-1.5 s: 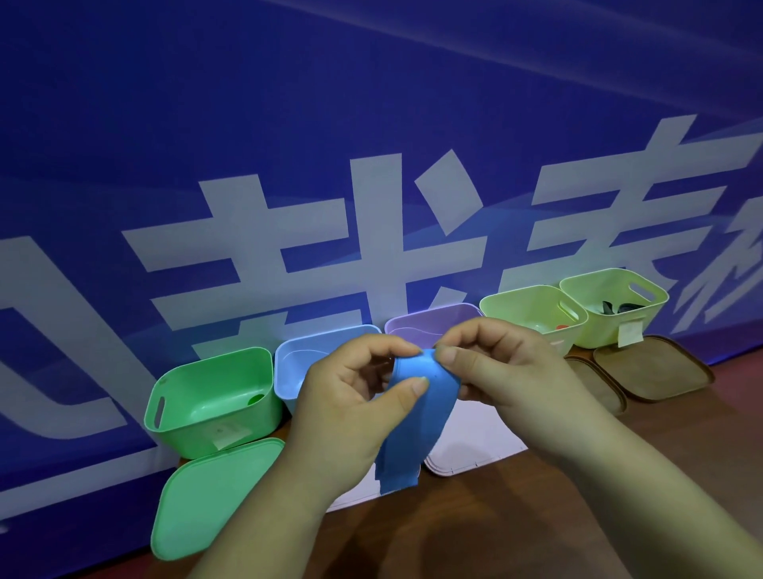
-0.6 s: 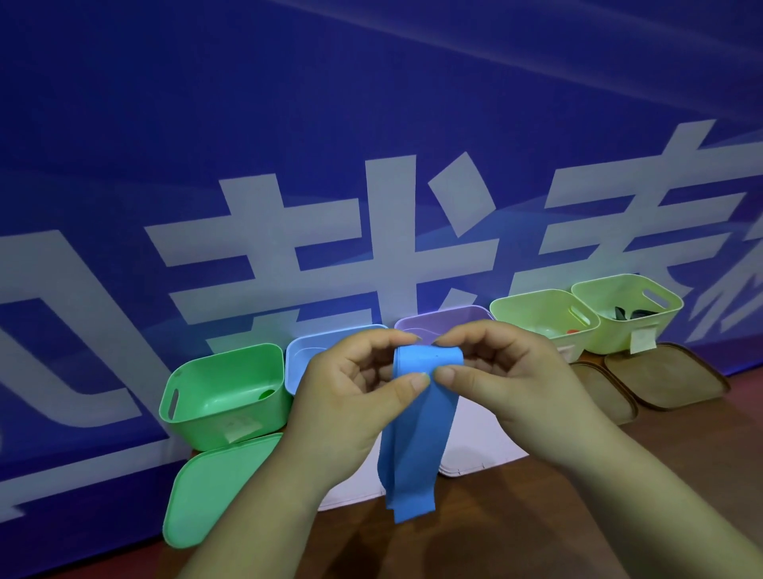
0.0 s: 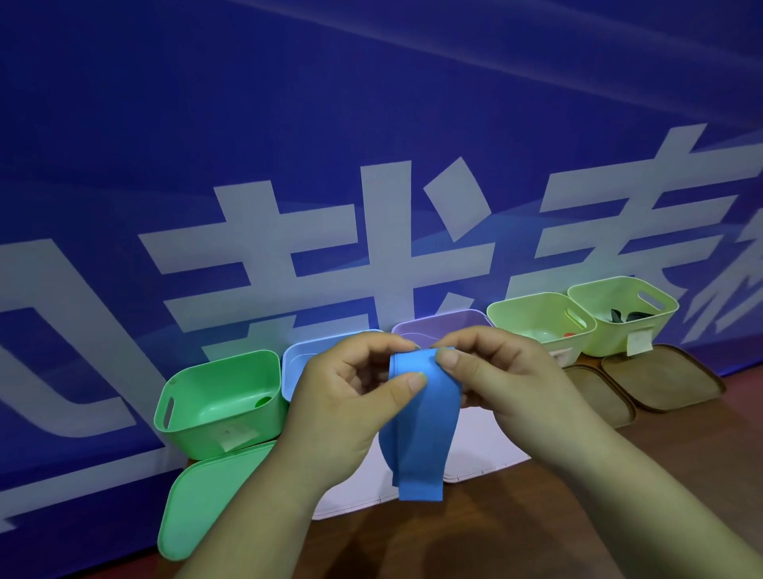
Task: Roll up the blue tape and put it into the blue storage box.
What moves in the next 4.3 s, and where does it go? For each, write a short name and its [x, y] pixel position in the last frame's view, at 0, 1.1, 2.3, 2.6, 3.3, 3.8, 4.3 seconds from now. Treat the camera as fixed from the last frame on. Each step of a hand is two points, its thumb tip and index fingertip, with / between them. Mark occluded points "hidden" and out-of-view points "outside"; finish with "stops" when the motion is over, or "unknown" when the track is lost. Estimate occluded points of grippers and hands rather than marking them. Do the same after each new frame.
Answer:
blue tape: [427, 412] [420, 419] [436, 420] [435, 411] [416, 427] [422, 427] [415, 419]
left hand: [426, 381]/[417, 349] [421, 385]/[417, 333] [427, 392]/[433, 348] [420, 383]/[423, 330] [399, 379]/[404, 331] [416, 401]/[417, 359] [406, 379]/[410, 354]
right hand: [441, 355]/[432, 357] [443, 366]/[434, 344] [462, 372]/[447, 359] [454, 364]/[439, 360] [425, 407]/[427, 372] [445, 382]/[436, 370] [430, 407]/[429, 366]

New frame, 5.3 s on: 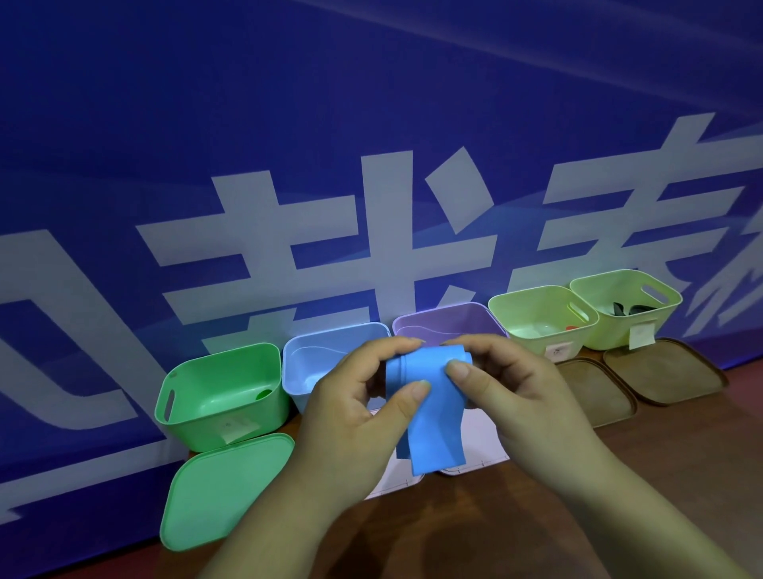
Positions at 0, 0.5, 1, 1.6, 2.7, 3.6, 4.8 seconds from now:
blue tape: [433, 400] [428, 401] [433, 397] [429, 404] [421, 388] [372, 359] [376, 378]
left hand: [421, 388]/[419, 347] [417, 375]/[412, 343] [432, 406]/[427, 347] [428, 376]/[424, 357] [414, 377]/[413, 350] [381, 369]/[367, 345] [376, 371]/[385, 372]
right hand: [449, 368]/[444, 348] [442, 397]/[441, 358] [450, 381]/[445, 357] [440, 395]/[442, 352] [435, 382]/[431, 360] [395, 360]/[391, 342] [387, 370]/[401, 347]

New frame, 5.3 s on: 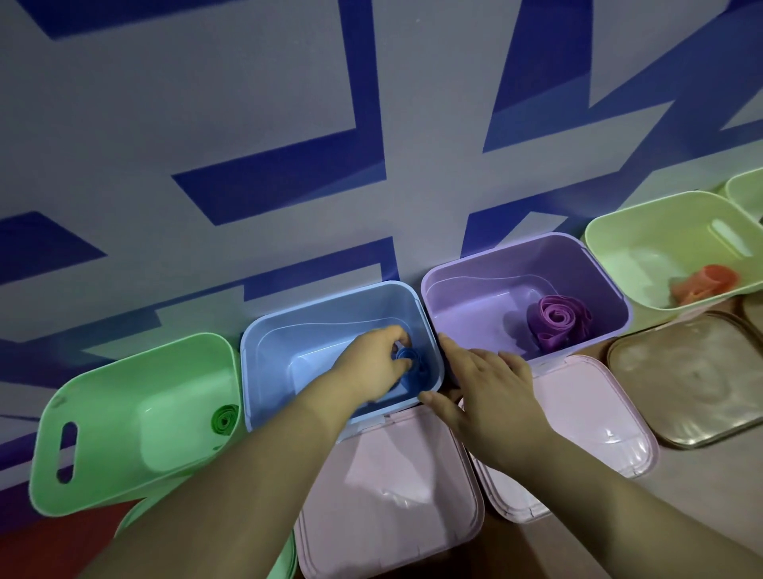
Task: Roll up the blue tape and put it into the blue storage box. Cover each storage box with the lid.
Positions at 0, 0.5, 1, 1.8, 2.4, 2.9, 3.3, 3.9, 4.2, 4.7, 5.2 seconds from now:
pink lid: [389, 492] [389, 492] [389, 492] outside outside [551, 547] [424, 453] [339, 372] [337, 355] [342, 357] [335, 360]
left hand: [409, 361]/[409, 353] [398, 357]/[398, 341] [385, 549]/[373, 495] outside outside [497, 537]/[419, 477] outside/[377, 479] [317, 466]/[279, 368] [331, 430]/[288, 353] [339, 425]/[296, 355] [306, 443]/[269, 373]
right hand: [425, 391]/[437, 334] [433, 401]/[451, 344] [474, 545]/[460, 495] outside outside [659, 467]/[661, 432] [508, 337]/[502, 314] [390, 335]/[414, 277] [375, 358]/[383, 301] [379, 378]/[395, 330] [373, 389]/[388, 326]

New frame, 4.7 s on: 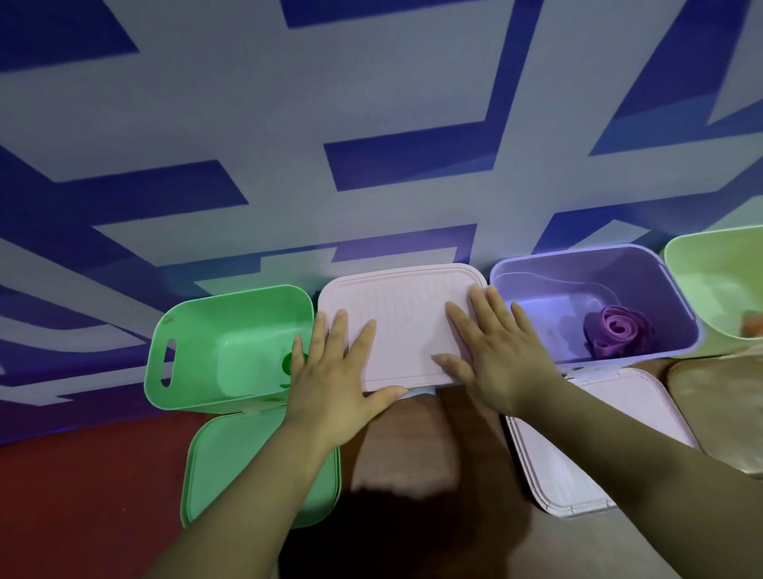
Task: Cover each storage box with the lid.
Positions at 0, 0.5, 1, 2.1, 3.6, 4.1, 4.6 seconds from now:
green lid: [256, 473] [256, 473] [256, 473] outside [210, 394] [213, 348] [205, 348]
left hand: [401, 384]/[369, 317] [374, 392]/[347, 328] [236, 529]/[212, 487] outside/[203, 511] [183, 473]/[166, 392] [192, 404]/[179, 347] [188, 398]/[177, 345]
right hand: [442, 350]/[459, 311] [440, 357]/[456, 305] [336, 563]/[338, 499] [406, 566]/[413, 514] [241, 474]/[267, 361] [242, 402]/[261, 319] [230, 398]/[260, 317]

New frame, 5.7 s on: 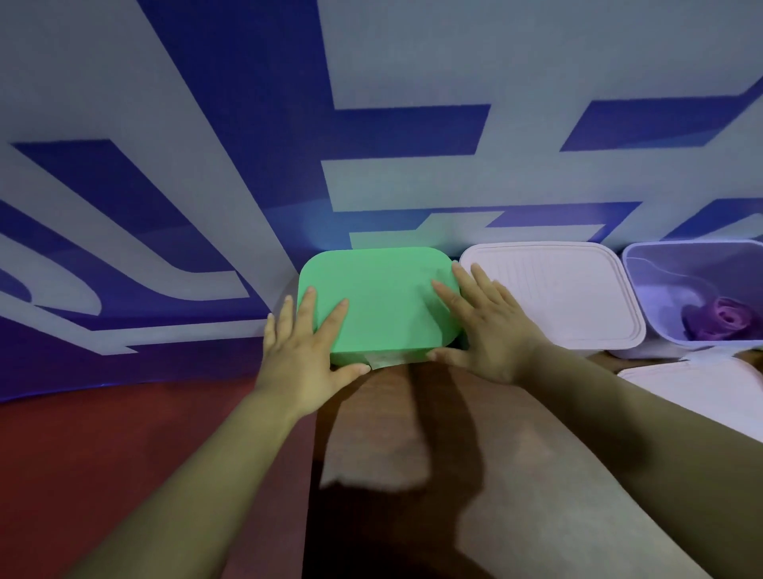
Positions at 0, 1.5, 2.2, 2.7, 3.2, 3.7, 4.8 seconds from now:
green lid: [379, 300] [358, 296] stops
pink lid: [703, 392] [721, 444] outside [743, 339] [691, 292] [702, 293] [729, 292]
left hand: [368, 361]/[343, 294] outside/[744, 478] outside outside [745, 347]/[689, 291] [743, 347]/[688, 290] [739, 338]/[699, 290]
right hand: [431, 352]/[438, 279] outside outside outside [759, 297]/[746, 252] outside/[752, 289] outside

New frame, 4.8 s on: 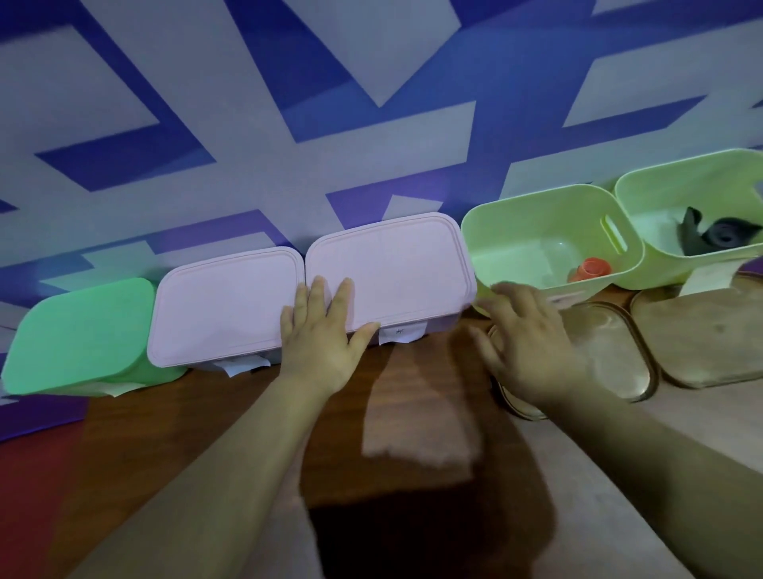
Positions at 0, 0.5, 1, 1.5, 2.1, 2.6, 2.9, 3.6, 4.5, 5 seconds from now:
brown lid: [593, 356] [503, 454] [443, 500] [354, 568] [454, 559] [641, 388] [631, 290] [560, 226] [558, 234] [558, 238]
brown lid: [703, 331] [703, 331] [703, 331] [703, 331] [703, 331] [703, 331] [703, 331] [703, 331] [703, 331] [671, 380]
left hand: [370, 321]/[347, 279] [450, 506]/[441, 443] [428, 542]/[404, 481] [288, 491]/[284, 456] outside/[396, 482] [612, 470]/[562, 349] [624, 358]/[556, 272] [564, 279]/[510, 223] [562, 286]/[516, 229] [609, 496]/[581, 426]
right hand: [476, 328]/[483, 301] [491, 508]/[476, 461] [515, 538]/[498, 485] outside/[434, 517] [547, 462]/[555, 443] [673, 411]/[667, 323] [691, 370]/[643, 261] [614, 281]/[584, 203] [630, 277]/[622, 227] [669, 454]/[647, 401]

